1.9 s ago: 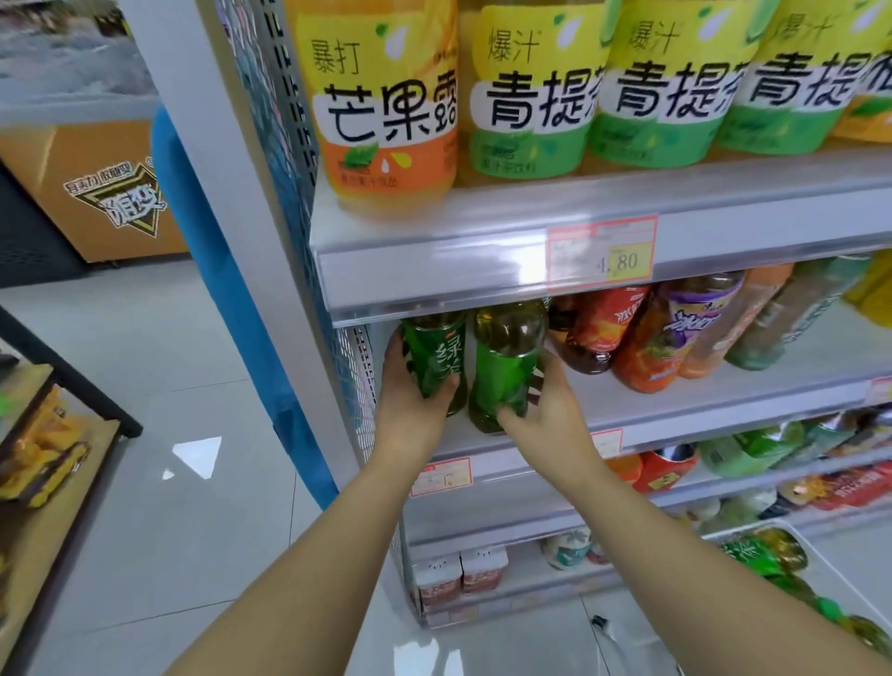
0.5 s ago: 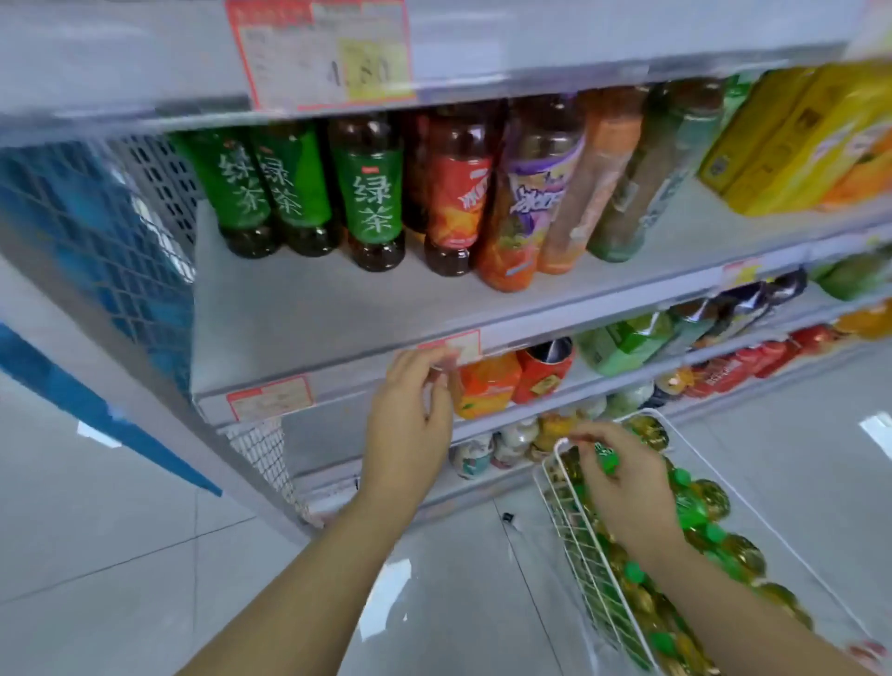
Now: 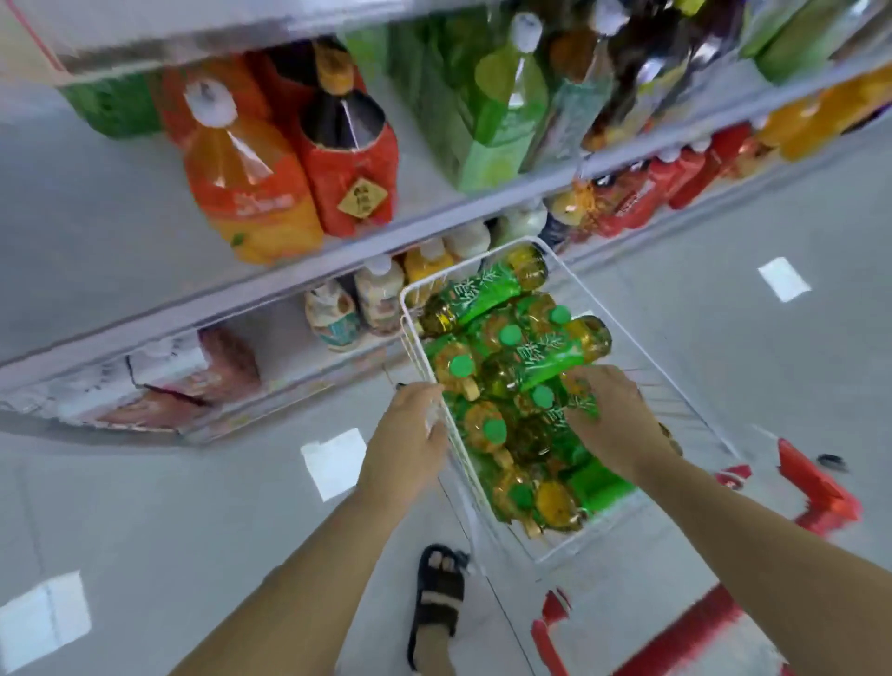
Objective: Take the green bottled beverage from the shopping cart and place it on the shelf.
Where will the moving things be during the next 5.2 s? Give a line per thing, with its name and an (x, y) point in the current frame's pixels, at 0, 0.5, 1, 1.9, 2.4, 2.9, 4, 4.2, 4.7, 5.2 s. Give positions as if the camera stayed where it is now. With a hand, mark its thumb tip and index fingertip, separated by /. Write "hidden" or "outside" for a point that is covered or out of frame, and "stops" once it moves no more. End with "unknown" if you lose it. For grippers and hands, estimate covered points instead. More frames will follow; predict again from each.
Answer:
green tea bottle with yellow cap: (544, 357) (535, 362) (517, 362) (411, 426) outside hidden outside outside outside outside
green tea bottle with yellow cap: (557, 421) (557, 421) (557, 421) (565, 424) (155, 175) hidden outside outside outside outside
left hand: (441, 412)/(444, 379) (462, 414)/(442, 366) (526, 367)/(486, 340) (429, 408)/(402, 384) outside unknown
right hand: (565, 406)/(564, 368) (546, 369)/(525, 327) (516, 379)/(524, 349) (564, 449)/(534, 386) (189, 316)/(234, 65) unknown

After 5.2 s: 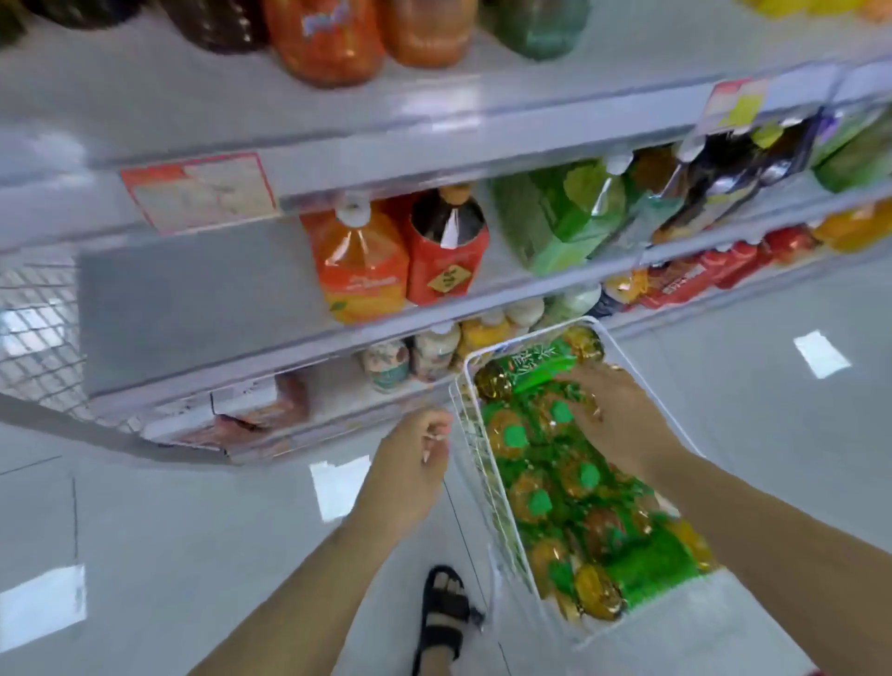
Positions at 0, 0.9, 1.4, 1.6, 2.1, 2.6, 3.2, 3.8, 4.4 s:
green tea bottle with yellow cap: (537, 364) (540, 397) (487, 416) (483, 420) (491, 424) (473, 454) (352, 648) hidden hidden
darker green tea bottle with yellow cap: hidden (546, 359) (546, 359) (528, 365) (520, 366) (544, 389) (526, 573) hidden outside
left hand: (441, 434)/(455, 414) (520, 400)/(494, 380) (498, 395)/(444, 361) (497, 402)/(444, 366) (493, 403)/(452, 376) (488, 431)/(441, 394) (407, 608)/(341, 475) unknown
right hand: (570, 403)/(555, 374) (550, 429)/(559, 381) (543, 377)/(546, 360) (549, 363)/(568, 344) (520, 354)/(547, 330) (540, 392)/(567, 364) (506, 587)/(527, 528) unknown

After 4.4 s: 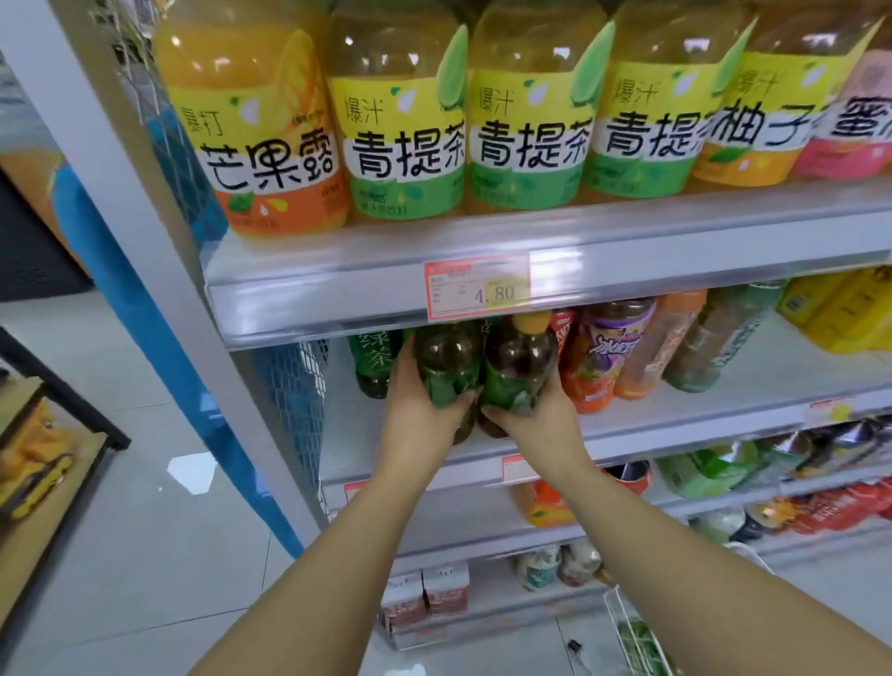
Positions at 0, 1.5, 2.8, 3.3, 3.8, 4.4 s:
green tea bottle with yellow cap: hidden outside (437, 516) (375, 382) (388, 389) (388, 381)
left hand: (473, 389)/(432, 325) outside (482, 523)/(421, 459) (416, 401)/(368, 341) (417, 380)/(375, 338) (530, 590)/(552, 578)
right hand: (482, 410)/(515, 355) outside (519, 586)/(512, 494) (523, 480)/(528, 408) (529, 487)/(526, 414) outside/(663, 644)

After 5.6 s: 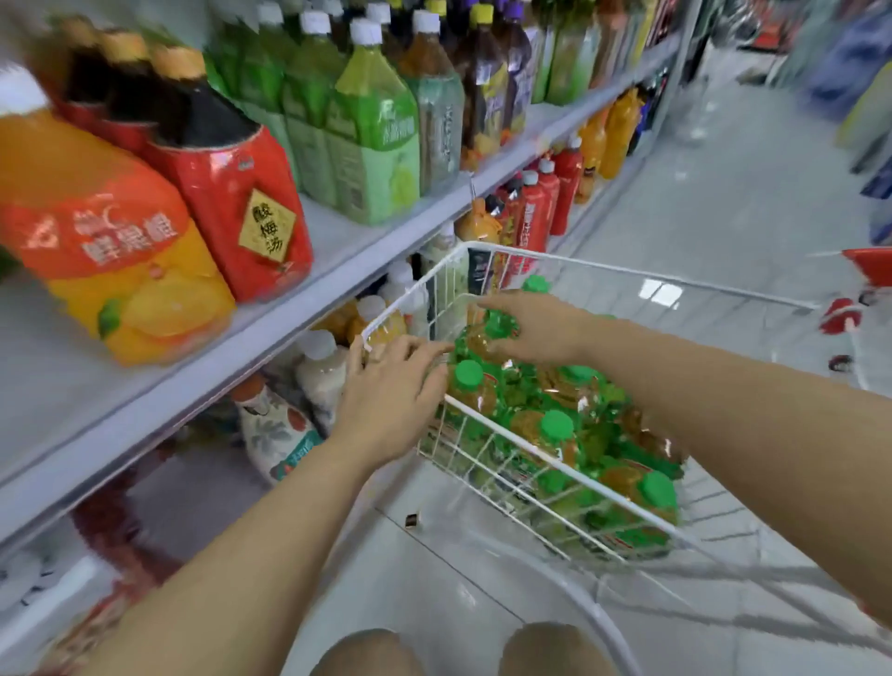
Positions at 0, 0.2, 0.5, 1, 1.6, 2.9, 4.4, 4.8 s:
large green plum tea bottle: (491, 342) (491, 350) (489, 352) (498, 329) (103, 396) outside outside outside
left hand: (444, 355)/(454, 339) (441, 355)/(454, 344) (443, 363)/(454, 363) (447, 381)/(438, 322) (223, 483)/(36, 260) outside (427, 385)/(425, 374) (427, 387)/(423, 369)
right hand: (481, 346)/(473, 293) (482, 346)/(477, 308) (480, 340)/(484, 313) (492, 239)/(507, 229) outside (29, 263)/outside (491, 381)/(475, 343) (449, 389)/(460, 364)

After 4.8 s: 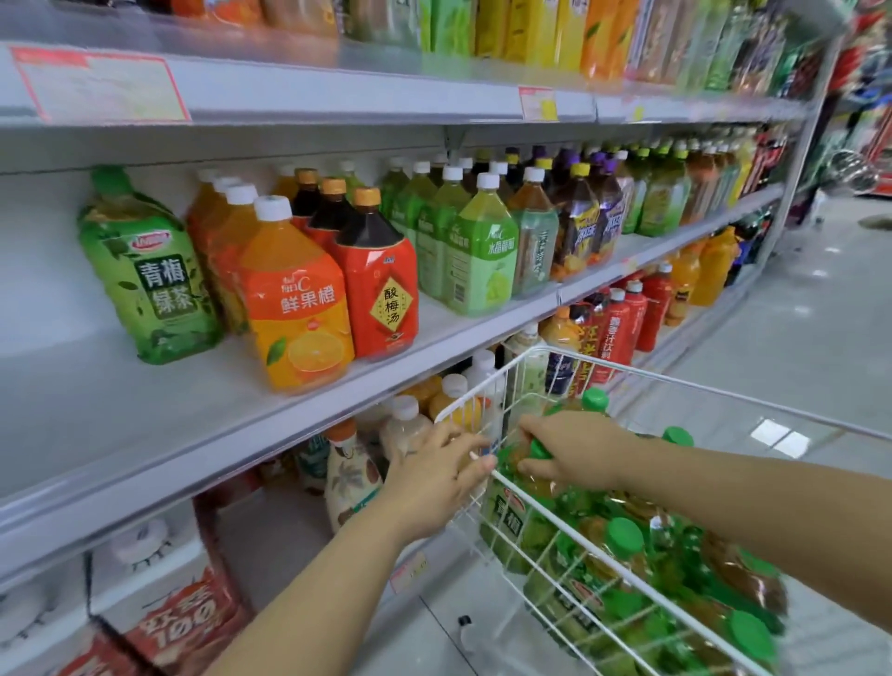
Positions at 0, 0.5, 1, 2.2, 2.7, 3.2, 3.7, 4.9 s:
large green plum tea bottle: (524, 502) (451, 363) (150, 340) (164, 293) stops
large green plum tea bottle: hidden (565, 451) (565, 451) (565, 451) (568, 446) (554, 389) (288, 281) (169, 324)
left hand: (493, 453)/(492, 440) (474, 391)/(405, 257) (195, 356)/(70, 250) (324, 319)/(333, 281) (482, 427)/(494, 425) (486, 425)/(487, 406) (368, 347)/(218, 196) (207, 346)/(68, 271)
right hand: (513, 461)/(526, 439) (423, 245)/(437, 236) (260, 262)/(261, 205) (491, 314)/(488, 299) (571, 407)/(592, 385) (541, 338)/(564, 333) (277, 185)/(296, 168) (300, 341)/(252, 259)

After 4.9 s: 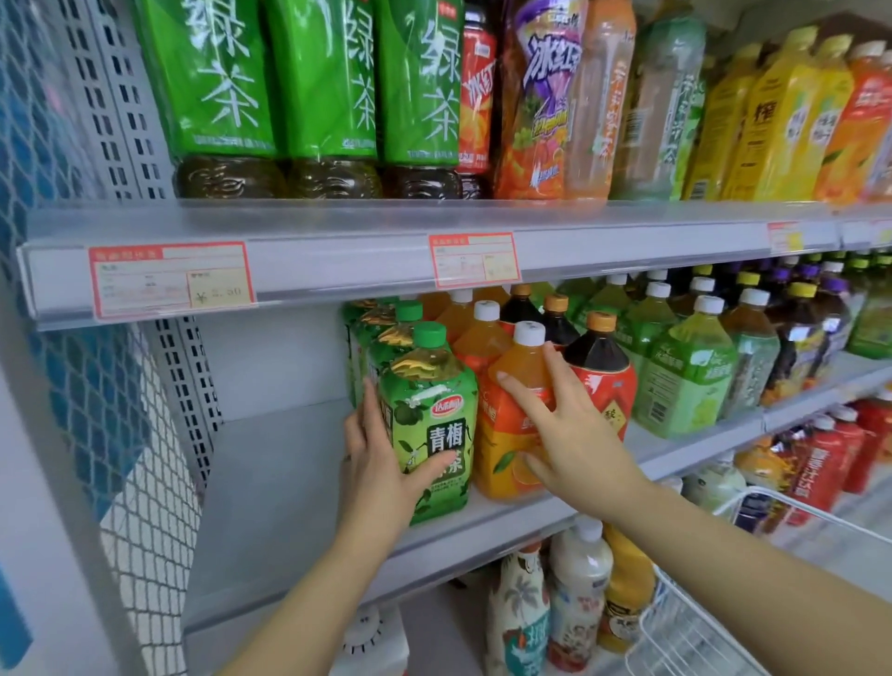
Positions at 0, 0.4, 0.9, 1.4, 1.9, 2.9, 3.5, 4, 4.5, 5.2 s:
large green plum tea bottle: outside outside outside outside (841, 563) (316, 441) (311, 377) (310, 358) (318, 366) hidden
left hand: (456, 450)/(366, 372) (645, 553)/(659, 513) (801, 662)/outside (817, 659)/(835, 643) (873, 617)/(749, 416) (350, 419)/(267, 357) (349, 445)/(343, 369) (312, 424)/(328, 358) (395, 410)/(410, 388) (735, 609)/(733, 618)
right hand: (526, 453)/(501, 374) (766, 549)/(729, 519) outside outside (786, 441)/(805, 429) (389, 391)/(398, 357) (392, 394)/(400, 355) (400, 452)/(389, 347) (500, 457)/(483, 406) outside

